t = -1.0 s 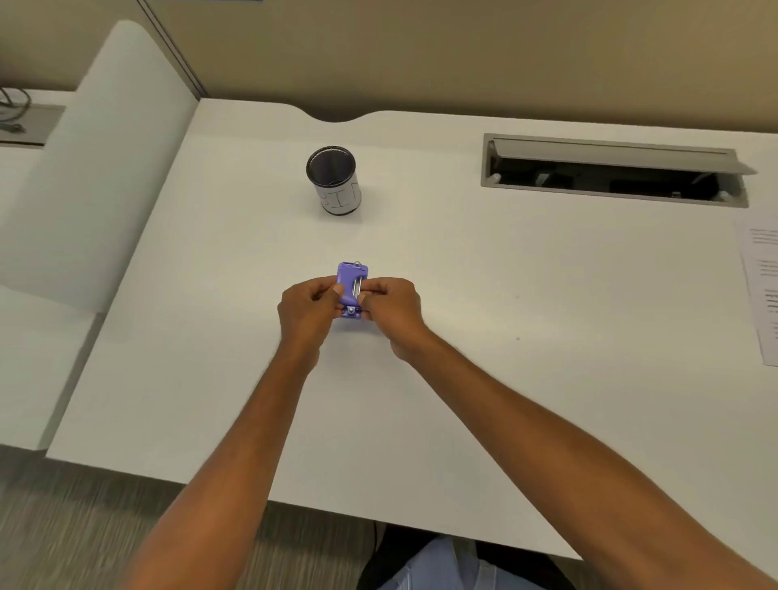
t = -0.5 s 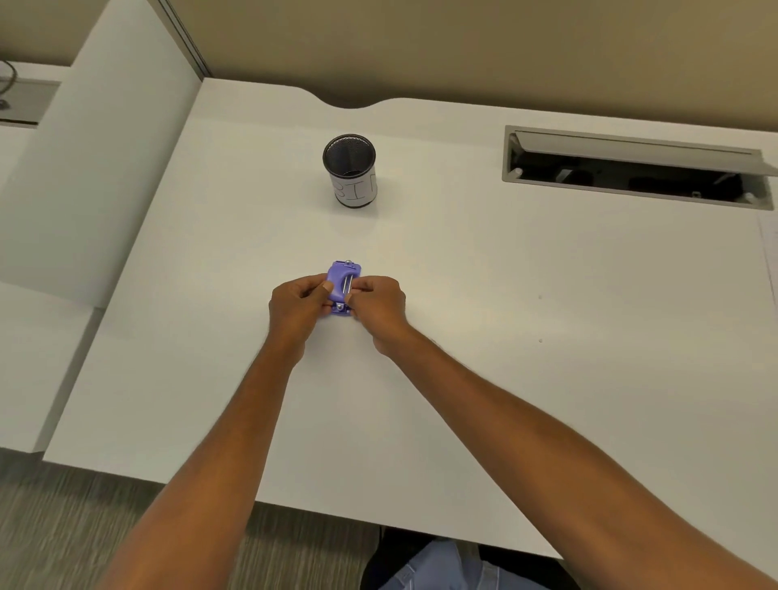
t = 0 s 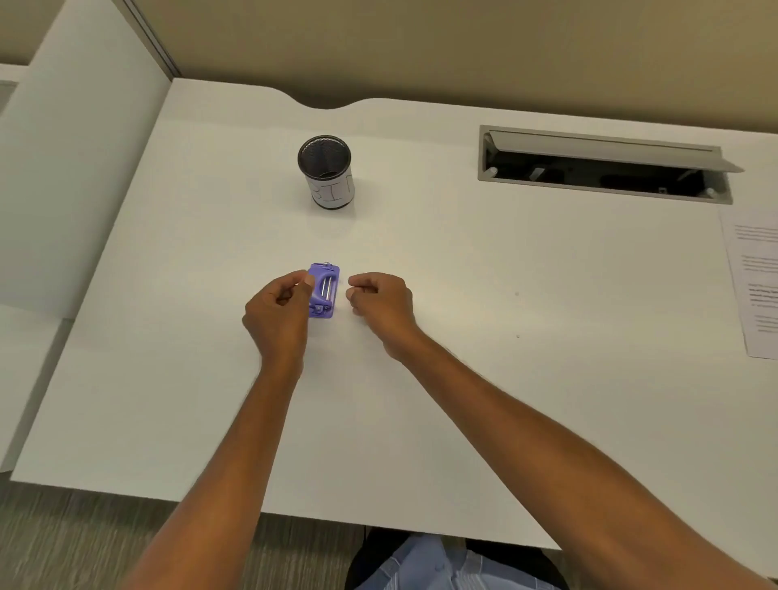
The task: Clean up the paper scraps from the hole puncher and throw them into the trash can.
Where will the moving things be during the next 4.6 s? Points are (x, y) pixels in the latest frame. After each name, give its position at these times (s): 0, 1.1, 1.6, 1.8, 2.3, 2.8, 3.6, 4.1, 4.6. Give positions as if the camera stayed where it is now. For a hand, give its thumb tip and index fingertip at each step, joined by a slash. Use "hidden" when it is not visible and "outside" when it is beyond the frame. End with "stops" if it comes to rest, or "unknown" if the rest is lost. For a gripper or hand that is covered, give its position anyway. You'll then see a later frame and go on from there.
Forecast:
tiny paper scrap: (518, 336) (518, 336) hidden hidden hidden hidden hidden (471, 308) (403, 235)
tiny paper scrap: (517, 293) (517, 293) (517, 293) (517, 293) hidden hidden hidden hidden (497, 218)
left hand: (306, 278)/(304, 274) (520, 333)/(508, 340) (520, 324)/(513, 329) (508, 323)/(507, 327) (469, 328)/(482, 330) (470, 326)/(482, 329) (472, 328)/(485, 330) (465, 309)/(476, 312) (399, 235)/(406, 238)
right hand: (356, 294)/(352, 285) (584, 319)/(578, 314) (569, 305)/(562, 305) (548, 297)/(536, 299) (535, 289)/(537, 300) (539, 289)/(540, 303) (533, 289)/(534, 291) (565, 274)/(576, 284) (500, 220)/(506, 224)

